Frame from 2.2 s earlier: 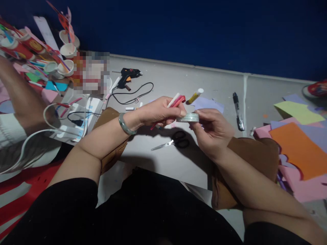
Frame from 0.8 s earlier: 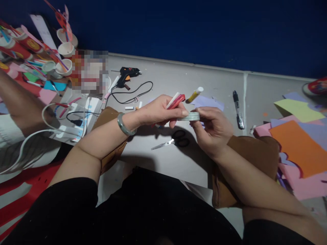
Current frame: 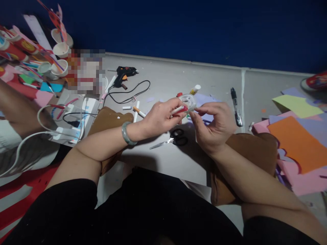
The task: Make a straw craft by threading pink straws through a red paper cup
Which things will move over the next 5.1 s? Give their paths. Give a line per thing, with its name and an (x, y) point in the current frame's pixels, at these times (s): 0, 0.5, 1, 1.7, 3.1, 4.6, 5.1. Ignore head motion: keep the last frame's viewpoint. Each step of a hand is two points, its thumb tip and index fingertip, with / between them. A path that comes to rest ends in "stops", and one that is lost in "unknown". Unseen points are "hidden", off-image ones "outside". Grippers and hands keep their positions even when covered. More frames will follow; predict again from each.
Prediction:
bundle of pink and white straws: (176, 112) (179, 114) (178, 113) (175, 108) (172, 111) (175, 113) (166, 103)
roll of clear tape: (187, 103) (187, 103) (187, 104) (187, 102) (183, 123) (180, 129) (177, 115)
left hand: (185, 114)/(185, 110) (184, 115)/(186, 109) (183, 116)/(186, 109) (182, 112)/(184, 109) (183, 123)/(185, 117) (196, 128)/(185, 125) (188, 105)/(182, 109)
right hand: (190, 113)/(193, 111) (192, 111)/(193, 113) (199, 108)/(197, 111) (201, 105)/(203, 108) (194, 114)/(201, 112) (195, 119)/(199, 110) (199, 103)/(208, 105)

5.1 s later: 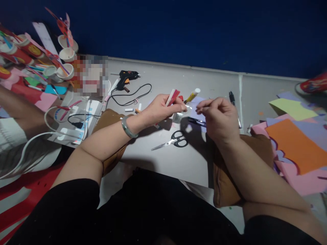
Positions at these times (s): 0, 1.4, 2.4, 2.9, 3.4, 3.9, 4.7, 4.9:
bundle of pink and white straws: (168, 105) (170, 114) (183, 116) (183, 112) (183, 115) (184, 116) (182, 112) (179, 109)
roll of clear tape: (178, 116) (195, 122) (196, 125) (202, 121) (197, 125) (197, 128) (196, 126) (195, 126)
left hand: (189, 107)/(183, 111) (185, 94)/(182, 105) (192, 111)/(190, 104) (191, 109)/(187, 93) (193, 113)/(193, 104) (195, 114)/(195, 107) (192, 109)/(192, 105) (188, 105)/(190, 102)
right hand: (199, 106)/(208, 108) (198, 103)/(200, 107) (191, 109)/(191, 106) (200, 106)/(206, 88) (194, 112)/(199, 100) (191, 113)/(191, 113) (193, 111)/(191, 113) (190, 112)/(189, 111)

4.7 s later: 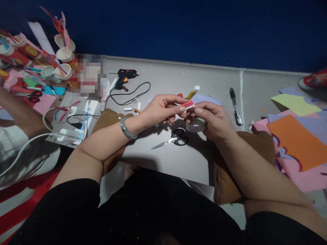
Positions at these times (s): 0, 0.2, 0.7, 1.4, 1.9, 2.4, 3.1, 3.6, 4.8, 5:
bundle of pink and white straws: (181, 110) (179, 107) (173, 101) (173, 111) (176, 126) (178, 125) (180, 121) (183, 112) (183, 118) (180, 122)
roll of clear tape: (195, 125) (195, 124) (189, 120) (190, 118) (192, 115) (195, 112) (193, 113) (188, 117) (194, 100) (196, 103)
left hand: (191, 107)/(192, 103) (187, 103)/(189, 100) (180, 98)/(183, 96) (175, 110)/(180, 110) (182, 130)/(178, 132) (187, 128)/(176, 131) (189, 125)/(181, 124) (195, 111)/(194, 108) (196, 115)/(187, 118) (196, 119)/(186, 122)
right hand: (192, 109)/(191, 110) (189, 110)/(189, 109) (185, 115)/(183, 104) (179, 129)/(181, 109) (185, 117)/(186, 115) (204, 103)/(188, 114) (207, 95)/(182, 114) (192, 100)/(182, 111) (185, 113)/(194, 107) (184, 117)/(193, 109)

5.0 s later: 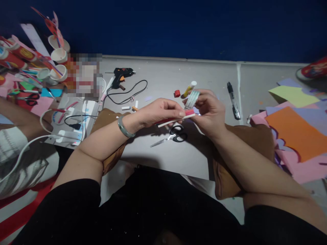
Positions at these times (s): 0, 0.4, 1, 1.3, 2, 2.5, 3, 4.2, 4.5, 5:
bundle of pink and white straws: (177, 118) (175, 124) (181, 120) (181, 114) (178, 108) (174, 108) (169, 107) (165, 109) (157, 98) (153, 92)
roll of clear tape: (192, 99) (185, 102) (185, 102) (183, 104) (186, 110) (183, 107) (185, 106) (184, 99) (171, 84) (165, 71)
left hand: (192, 115)/(183, 118) (190, 125)/(182, 125) (191, 122)/(181, 121) (188, 116)/(176, 111) (189, 105)/(188, 105) (187, 101)/(179, 104) (175, 100)/(174, 101) (177, 92)/(173, 96) (166, 79)/(164, 83) (156, 69)/(154, 74)
right hand: (181, 113)/(190, 105) (179, 116)/(183, 111) (178, 114)/(186, 109) (179, 114)/(186, 112) (181, 114)/(187, 113) (181, 110)/(186, 113) (181, 111)/(187, 109) (180, 106)/(185, 103) (181, 135)/(177, 131) (181, 138)/(182, 136)

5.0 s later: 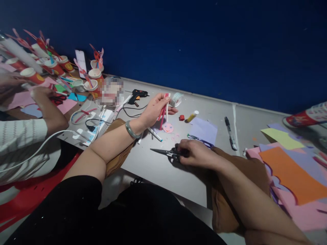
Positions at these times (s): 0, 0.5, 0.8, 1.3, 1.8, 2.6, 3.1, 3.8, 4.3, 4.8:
bundle of pink and white straws: (164, 112) (167, 115) (171, 118) (177, 122) (177, 121) (168, 110) (175, 124) (181, 137) (180, 139) (175, 141)
roll of clear tape: (176, 99) (178, 97) (184, 101) (189, 105) (188, 103) (176, 94) (189, 109) (195, 123) (196, 126) (189, 129)
black-handled scissors: (170, 153) (187, 130) (185, 129) (189, 128) (191, 128) (182, 154) (165, 157) stops
left hand: (170, 97)/(167, 100) (170, 97)/(167, 101) (176, 101)/(172, 107) (183, 108)/(180, 112) (183, 107)/(181, 111) (169, 93)/(172, 96) (183, 111)/(184, 113) (195, 128)/(194, 128) (194, 125)/(190, 129) (193, 130)/(185, 135)
right hand: (182, 157)/(183, 155) (188, 141)/(187, 143) (185, 139)/(185, 144) (193, 139)/(187, 144) (193, 138)/(191, 144) (183, 164)/(188, 157) (186, 138)/(192, 131) (199, 128)/(198, 129) (195, 135)/(193, 135) (186, 137)/(185, 139)

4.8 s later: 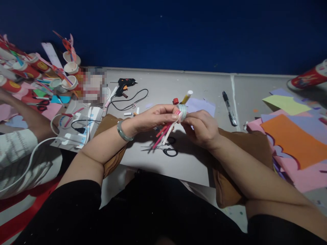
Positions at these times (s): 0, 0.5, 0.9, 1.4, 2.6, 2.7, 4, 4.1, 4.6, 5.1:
bundle of pink and white straws: (167, 130) (168, 126) (169, 127) (170, 123) (171, 126) (171, 127) (173, 131) (173, 131) (172, 125) (172, 124)
roll of clear tape: (181, 113) (182, 110) (181, 114) (182, 108) (181, 110) (181, 110) (184, 108) (184, 108) (180, 105) (180, 104)
left hand: (183, 114)/(177, 121) (181, 107)/(181, 117) (183, 109)/(180, 115) (182, 104)/(181, 112) (185, 108)/(180, 117) (185, 108)/(179, 117) (188, 123)/(181, 127) (188, 124)/(181, 127) (183, 110)/(180, 117) (182, 110)/(182, 117)
right hand: (180, 122)/(180, 124) (181, 121)/(179, 121) (179, 125)/(177, 127) (184, 124)/(186, 129) (183, 118)/(181, 120) (183, 119)/(181, 120) (187, 113)/(197, 110) (187, 114)/(194, 109) (191, 108)/(193, 104) (186, 110)/(188, 114)

